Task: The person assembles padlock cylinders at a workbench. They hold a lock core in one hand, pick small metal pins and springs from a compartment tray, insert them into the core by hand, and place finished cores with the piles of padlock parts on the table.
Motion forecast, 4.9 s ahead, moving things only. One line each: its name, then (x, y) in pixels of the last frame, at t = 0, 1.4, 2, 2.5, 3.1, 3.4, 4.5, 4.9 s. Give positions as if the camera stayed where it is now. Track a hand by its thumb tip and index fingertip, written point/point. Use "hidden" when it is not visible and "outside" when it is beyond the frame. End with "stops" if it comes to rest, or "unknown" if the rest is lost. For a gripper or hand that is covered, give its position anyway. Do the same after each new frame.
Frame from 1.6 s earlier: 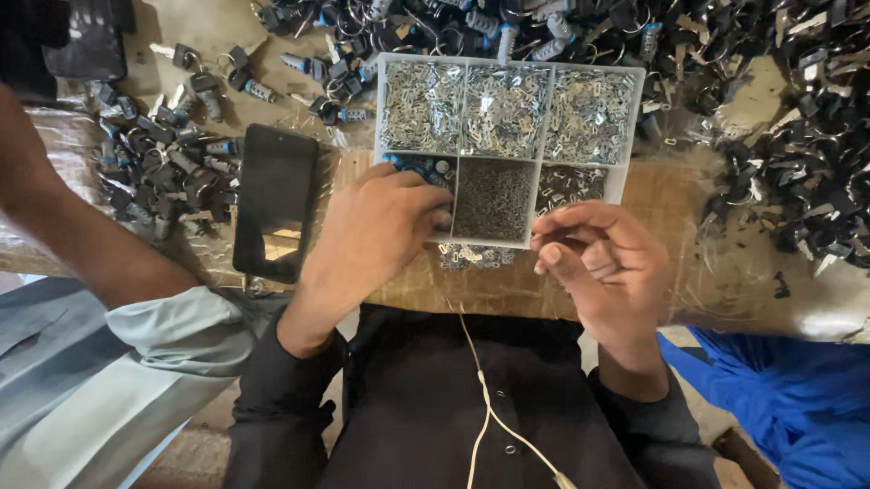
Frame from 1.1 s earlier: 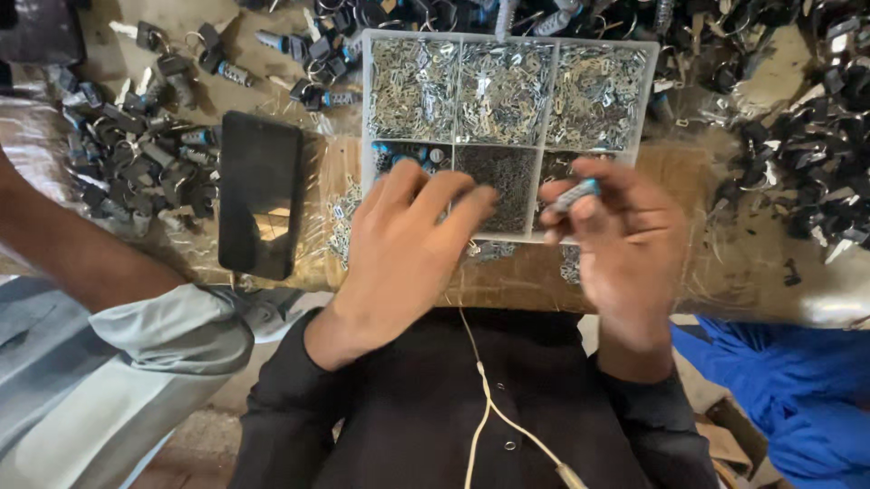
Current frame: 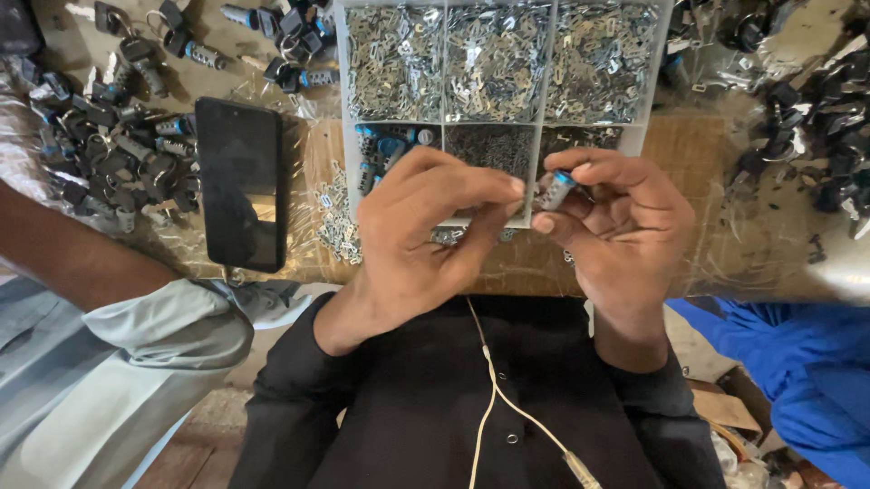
grey lock core with blue cap: (556, 190) (552, 207) (552, 196) (534, 200) (561, 184) (557, 188) (549, 185) (538, 186)
left hand: (502, 203)/(511, 185) (523, 207)/(512, 191) (521, 206)/(510, 202) (515, 209)/(490, 206) (496, 173)/(506, 153) (505, 188)/(508, 168) (525, 195)/(510, 181) (519, 199)/(500, 182)
right hand: (539, 217)/(579, 177) (545, 224)/(573, 195) (540, 215)/(569, 188) (532, 218)/(544, 195) (548, 205)/(576, 165) (542, 209)/(575, 174) (537, 209)/(564, 182) (529, 209)/(549, 183)

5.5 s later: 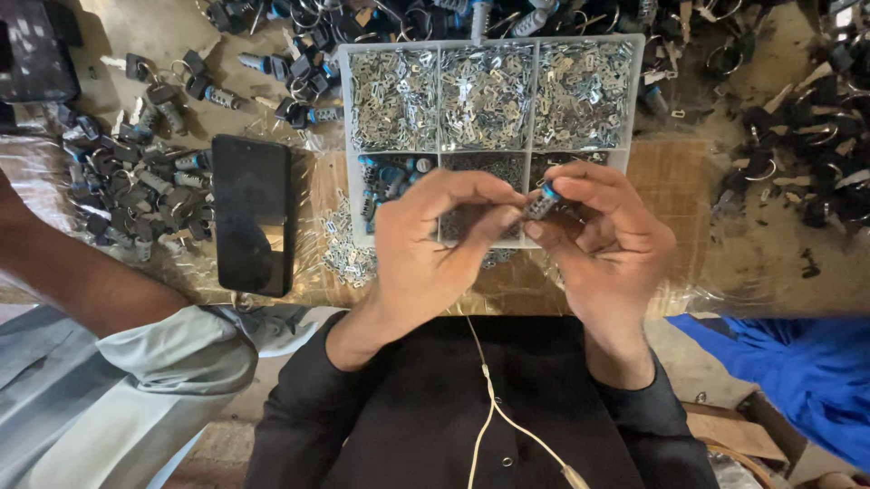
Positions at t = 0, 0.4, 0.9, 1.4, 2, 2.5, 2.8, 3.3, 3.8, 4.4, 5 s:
grey lock core with blue cap: (542, 200) (538, 208) (549, 197) (544, 197) (534, 206) (541, 194) (535, 203) (517, 221) (543, 194) (536, 204) (539, 197)
left hand: (507, 208)/(501, 188) (518, 217)/(499, 200) (498, 194)/(497, 177) (496, 198)/(496, 179) (521, 214)/(488, 186) (504, 211)/(498, 189) (511, 215)/(497, 196) (500, 229)/(483, 188) (495, 199)/(498, 181) (508, 218)/(504, 205) (502, 202)/(499, 187)
right hand: (533, 223)/(561, 187) (530, 228)/(552, 203) (534, 220)/(564, 183) (529, 220)/(559, 189) (520, 222)/(549, 207) (530, 212)/(562, 189) (530, 219)/(551, 193) (523, 233)/(527, 208) (535, 217)/(558, 182) (530, 218)/(555, 196) (527, 215)/(554, 182)

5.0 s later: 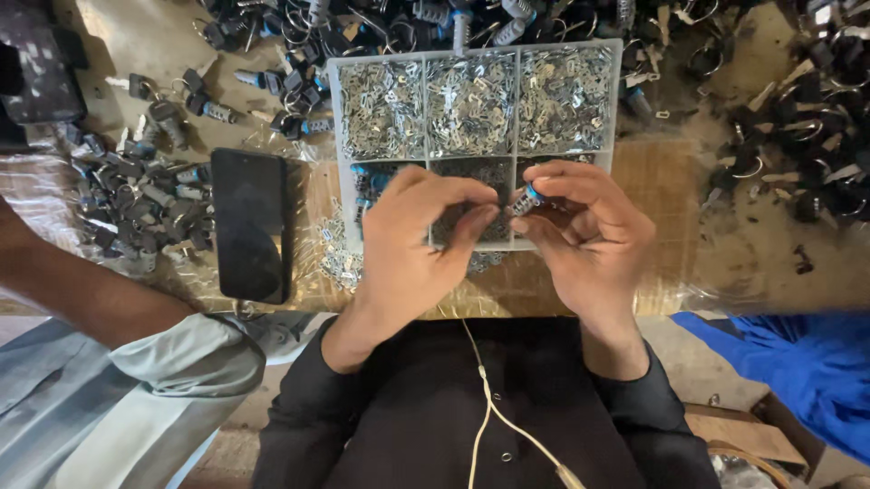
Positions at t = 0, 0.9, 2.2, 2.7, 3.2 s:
grey lock core with blue cap: (526, 200) (522, 200) (625, 394) (650, 332) (673, 287)
left hand: (488, 205)/(485, 191) (482, 205)/(483, 188) (750, 160)/(762, 153) (473, 383)/(488, 368) (558, 329)/(567, 313)
right hand: (516, 217)/(540, 185) (514, 217)/(546, 192) (608, 401)/(649, 383) (635, 349)/(675, 329) (652, 299)/(704, 283)

